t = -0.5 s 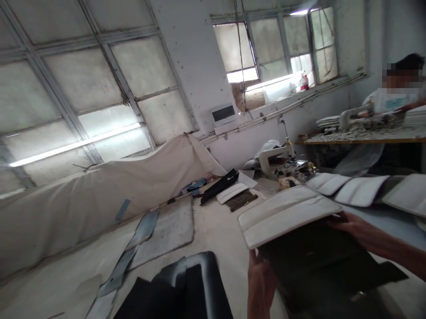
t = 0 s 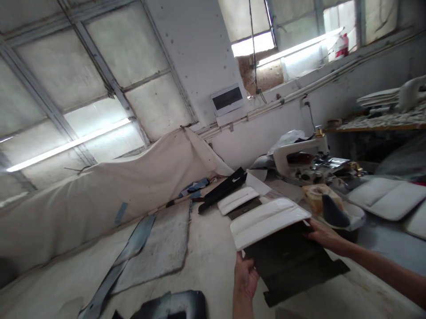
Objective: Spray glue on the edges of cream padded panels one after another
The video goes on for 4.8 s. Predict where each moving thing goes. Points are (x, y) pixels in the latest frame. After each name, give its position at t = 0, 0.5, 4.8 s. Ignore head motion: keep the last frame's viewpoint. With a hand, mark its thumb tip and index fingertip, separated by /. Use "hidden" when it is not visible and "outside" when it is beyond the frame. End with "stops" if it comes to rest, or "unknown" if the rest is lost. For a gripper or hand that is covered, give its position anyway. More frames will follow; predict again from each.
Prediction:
black masking template sheet: (170, 307) (170, 307) (141, 279)
cream padded panel with olive fabric: (281, 243) (263, 221) (226, 255)
left hand: (255, 265)/(243, 239) (245, 232)/(239, 221) outside
right hand: (306, 235)/(296, 223) (278, 214)/(271, 205) outside

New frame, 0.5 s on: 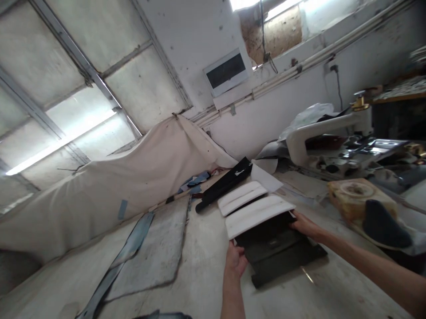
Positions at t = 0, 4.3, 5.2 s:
black masking template sheet: (163, 315) (130, 291) (133, 292)
cream padded panel with olive fabric: (270, 234) (214, 294) (214, 294)
left hand: (245, 251)/(237, 232) outside outside
right hand: (291, 225)/(282, 211) outside outside

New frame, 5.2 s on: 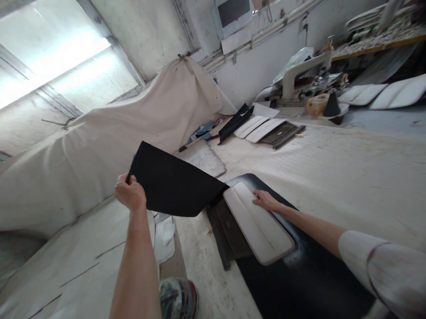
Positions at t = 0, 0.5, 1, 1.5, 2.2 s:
black masking template sheet: (193, 189) (193, 189) (191, 190) (189, 196) (235, 259)
cream padded panel with olive fabric: (248, 225) (250, 225) (249, 228) (248, 230) (264, 226)
left hand: (134, 178)/(131, 172) (136, 178)/(133, 173) (135, 179)/(133, 174) (132, 185)/(132, 179) (266, 315)/(276, 307)
right hand: (251, 200)/(252, 198) (252, 201)/(253, 197) (241, 221)/(237, 207) (239, 223)/(238, 214) (247, 216)/(247, 213)

